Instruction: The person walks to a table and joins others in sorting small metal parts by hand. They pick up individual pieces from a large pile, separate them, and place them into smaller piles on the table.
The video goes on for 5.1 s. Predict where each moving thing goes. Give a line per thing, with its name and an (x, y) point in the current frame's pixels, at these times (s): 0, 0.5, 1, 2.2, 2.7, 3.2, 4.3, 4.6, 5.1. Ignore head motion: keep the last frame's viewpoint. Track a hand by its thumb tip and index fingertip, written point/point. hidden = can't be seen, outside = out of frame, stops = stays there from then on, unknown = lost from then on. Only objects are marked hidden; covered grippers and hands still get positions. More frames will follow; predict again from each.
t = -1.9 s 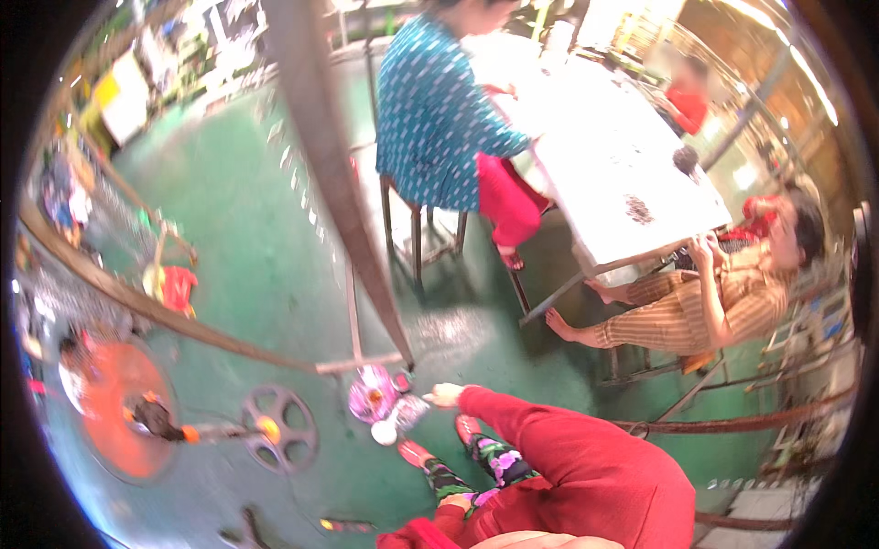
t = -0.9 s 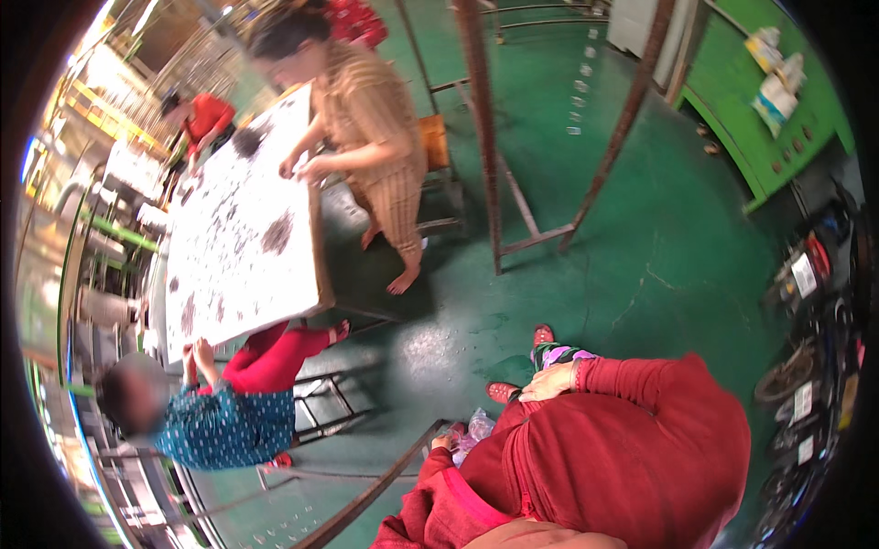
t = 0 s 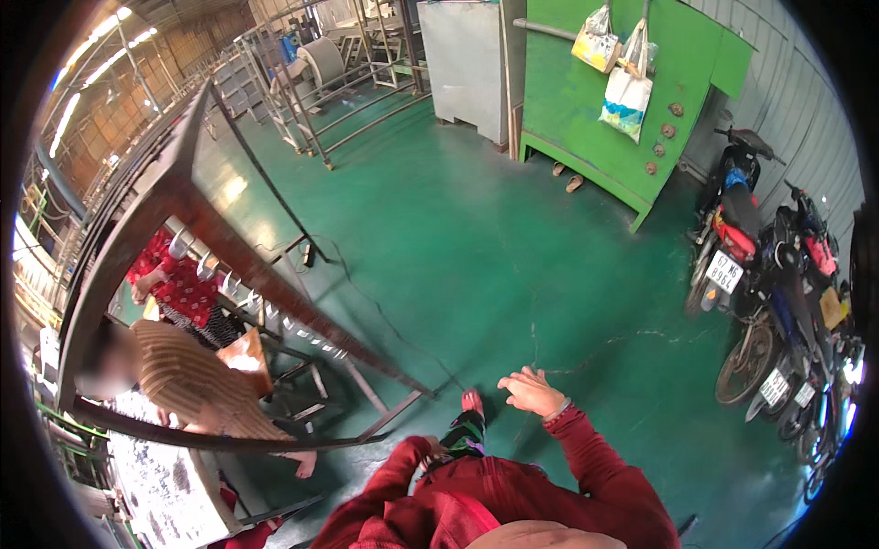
left hand: (449, 452)/(441, 457) (495, 293)/(501, 278) (413, 282)/(403, 279) (330, 196)/(330, 198) (274, 202)/(273, 203) (259, 210)/(259, 213) (202, 264)/(204, 268) (194, 267)/(194, 273) (173, 293)/(168, 301)
right hand: (511, 401)/(504, 386) (568, 375)/(572, 362) (537, 137)/(536, 134) (348, 121)/(349, 122) (300, 143)/(300, 144) (242, 161)/(244, 160) (179, 248)/(179, 251) (172, 265)/(173, 266) (171, 273)/(170, 277)

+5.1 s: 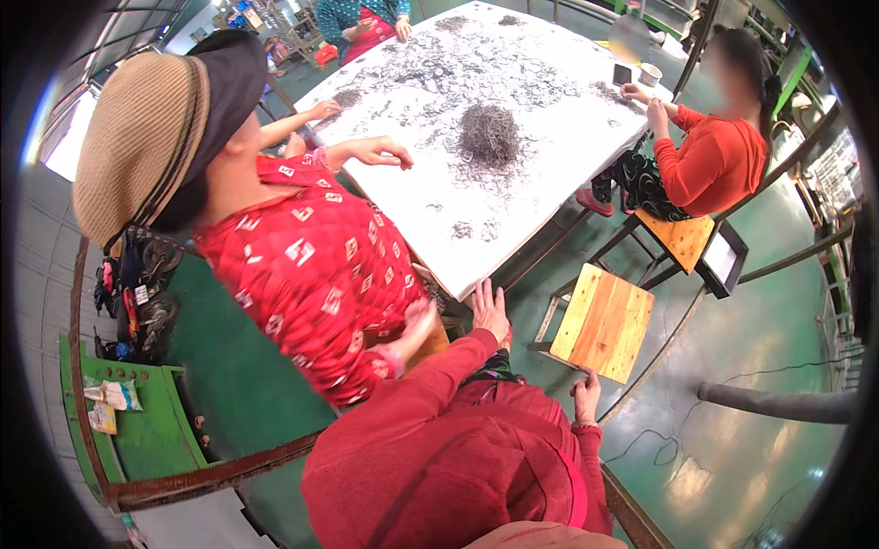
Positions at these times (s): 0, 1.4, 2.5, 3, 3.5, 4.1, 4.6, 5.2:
metal buckle and hook chain: hidden hidden (529, 147) (555, 130) (582, 160) (584, 163) (582, 156) (579, 148)
left hand: (502, 318)/(499, 289) (478, 294)/(472, 299) (526, 333)/(529, 329) (569, 266)/(571, 247) (583, 229)/(579, 213) (582, 228)/(568, 212) (580, 219)/(570, 208) (499, 151)/(486, 128)
right hand: (579, 382)/(579, 370) (622, 300)/(620, 294) (532, 151)/(529, 144) (556, 133)/(548, 128) (587, 160)/(583, 156) (589, 163)/(584, 160) (585, 156)/(583, 155) (581, 149)/(579, 147)

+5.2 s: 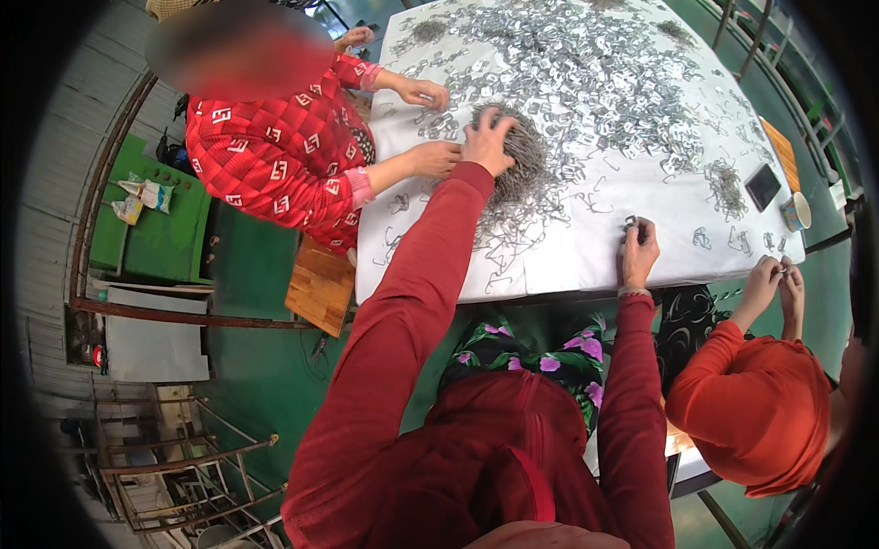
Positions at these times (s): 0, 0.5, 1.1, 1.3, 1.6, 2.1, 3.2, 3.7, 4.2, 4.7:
left hand: (511, 164)/(510, 128) (503, 158)/(508, 122) (563, 193)/(562, 191) (573, 194)/(575, 184) (499, 291)/(507, 272) (378, 284)/(375, 279) (364, 269)/(357, 265) (390, 249)/(384, 239) (401, 242)/(403, 231) (393, 227)/(389, 224)
right hand: (632, 226)/(633, 222) (635, 226)/(639, 219) (633, 222)/(640, 217) (639, 219)/(643, 216) stops

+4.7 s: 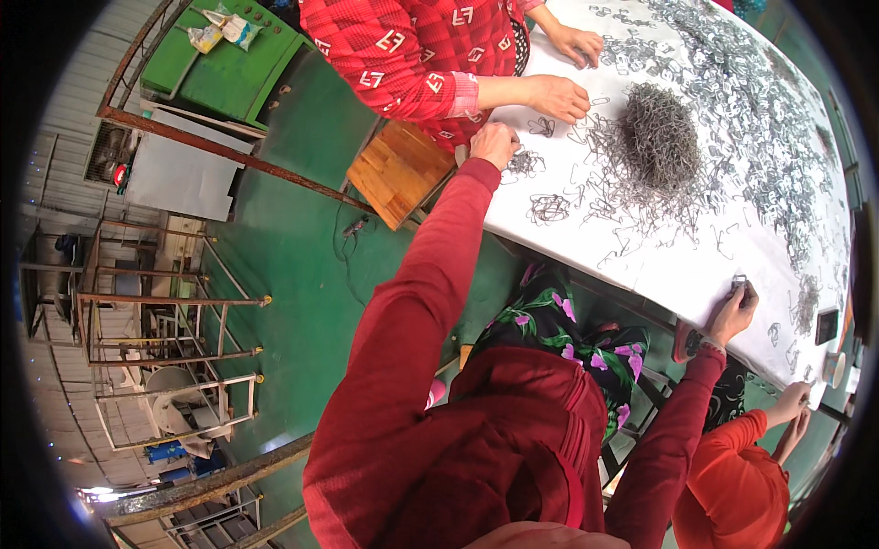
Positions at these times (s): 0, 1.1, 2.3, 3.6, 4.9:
metal buckle and hook chain: (739, 280) (740, 283) (736, 279) (737, 278) (688, 318)
left hand: (516, 147)/(513, 141) (492, 147)/(488, 143) (558, 200)/(556, 185) (571, 181)/(570, 178) (605, 188)/(607, 183)
right hand: (742, 287)/(744, 282) (742, 288)/(745, 284) (741, 284)/(742, 280) (741, 284)/(744, 280) (688, 333)/(697, 317)

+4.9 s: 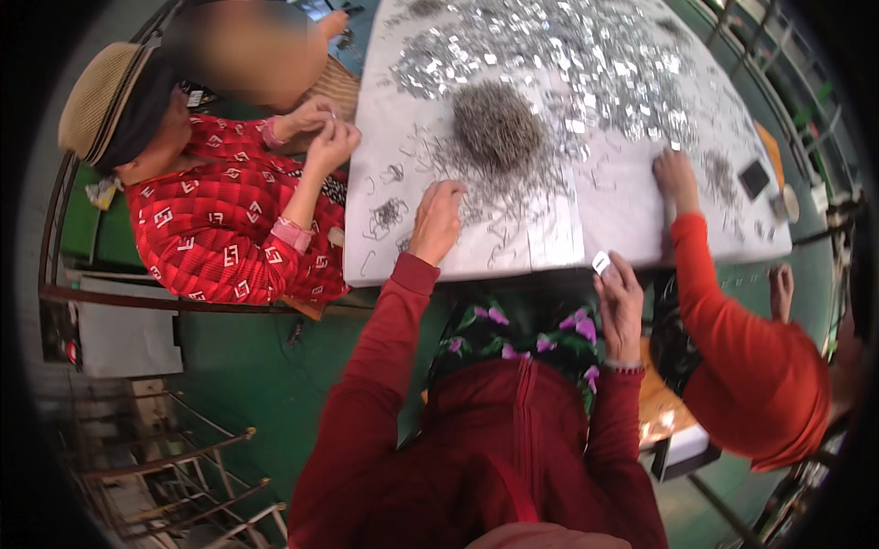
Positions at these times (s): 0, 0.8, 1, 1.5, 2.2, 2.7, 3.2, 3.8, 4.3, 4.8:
metal buckle and hook chain: (600, 262) (576, 271) (569, 271) (555, 293) (580, 278) (567, 303) (576, 297) (575, 293) (572, 291) (549, 298)
flat silver buckle: hidden hidden hidden (586, 142) (586, 268) (579, 289) (586, 284) hidden hidden hidden
left hand: (459, 198)/(459, 193) (569, 271)/(569, 264) (560, 269)/(559, 263) (550, 291)/(551, 287) (574, 288)/(572, 282) (547, 298)/(545, 280) (481, 239)/(477, 238) (573, 298)/(573, 287) (569, 293)/(569, 286) (551, 300)/(552, 295)
right hand: (607, 275)/(610, 256) (578, 278)/(580, 271) (581, 270)/(577, 266) (591, 153)/(590, 137) (591, 278)/(594, 266) (588, 299)/(592, 290) (593, 294)/(597, 286) (577, 301)/(579, 294) (592, 283)/(591, 274) (584, 153)/(578, 142)

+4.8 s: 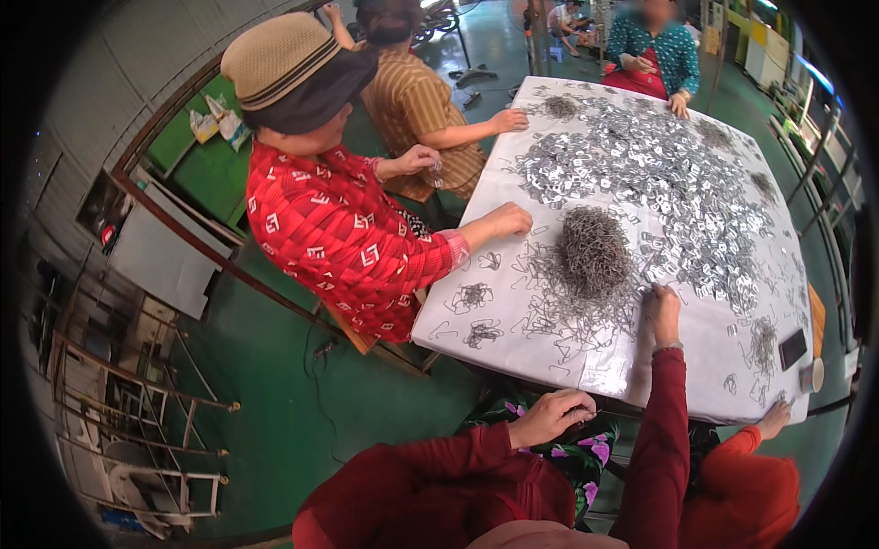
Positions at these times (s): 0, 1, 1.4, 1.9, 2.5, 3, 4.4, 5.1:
metal buckle and hook chain: (588, 412) (614, 422) (610, 412) (598, 413) (596, 414) (576, 412) (610, 409) (612, 421)
flat silver buckle: (651, 287) (625, 415) (622, 405) (606, 407) (604, 407) hidden hidden hidden
flat silver buckle: hidden hidden hidden hidden hidden (651, 304) (621, 402) (626, 414)
left hand: (589, 413)/(590, 410) (609, 426)/(609, 418) (557, 360)/(555, 356) (594, 394)/(595, 388) (595, 406)/(596, 403) (577, 401)/(578, 398) (572, 351)/(558, 341) (560, 321)/(563, 316)
right hand: (654, 297)/(652, 286) (627, 424)/(634, 414) (623, 416)/(631, 407) (607, 418)/(614, 408) (604, 415)/(607, 407) (642, 308)/(649, 305) (623, 410)/(629, 404) (627, 425)/(635, 417)

